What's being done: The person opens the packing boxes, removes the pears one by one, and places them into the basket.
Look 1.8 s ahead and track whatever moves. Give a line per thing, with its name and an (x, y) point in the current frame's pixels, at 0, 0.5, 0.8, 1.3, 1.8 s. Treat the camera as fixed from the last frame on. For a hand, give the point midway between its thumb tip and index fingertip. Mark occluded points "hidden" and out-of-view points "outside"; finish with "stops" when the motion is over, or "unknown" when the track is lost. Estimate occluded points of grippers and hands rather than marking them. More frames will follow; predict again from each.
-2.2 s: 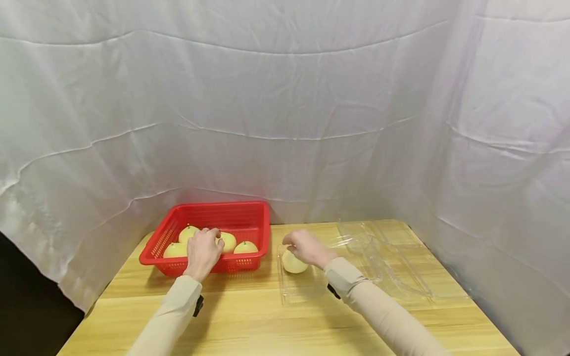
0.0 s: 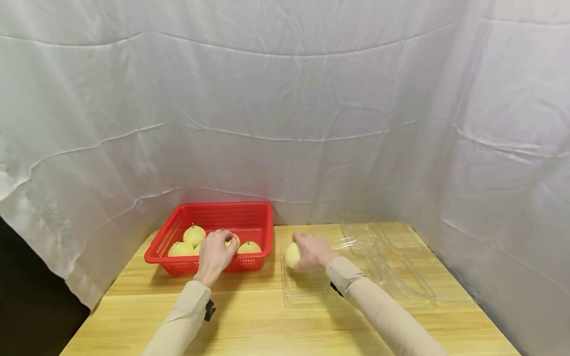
pale yellow pear: (297, 255) (293, 245) (286, 237) (275, 233) (266, 226)
left hand: (236, 239) (227, 236) (221, 236) (198, 235) (161, 243)
right hand: (296, 256) (291, 245) (286, 237) (274, 230) (264, 224)

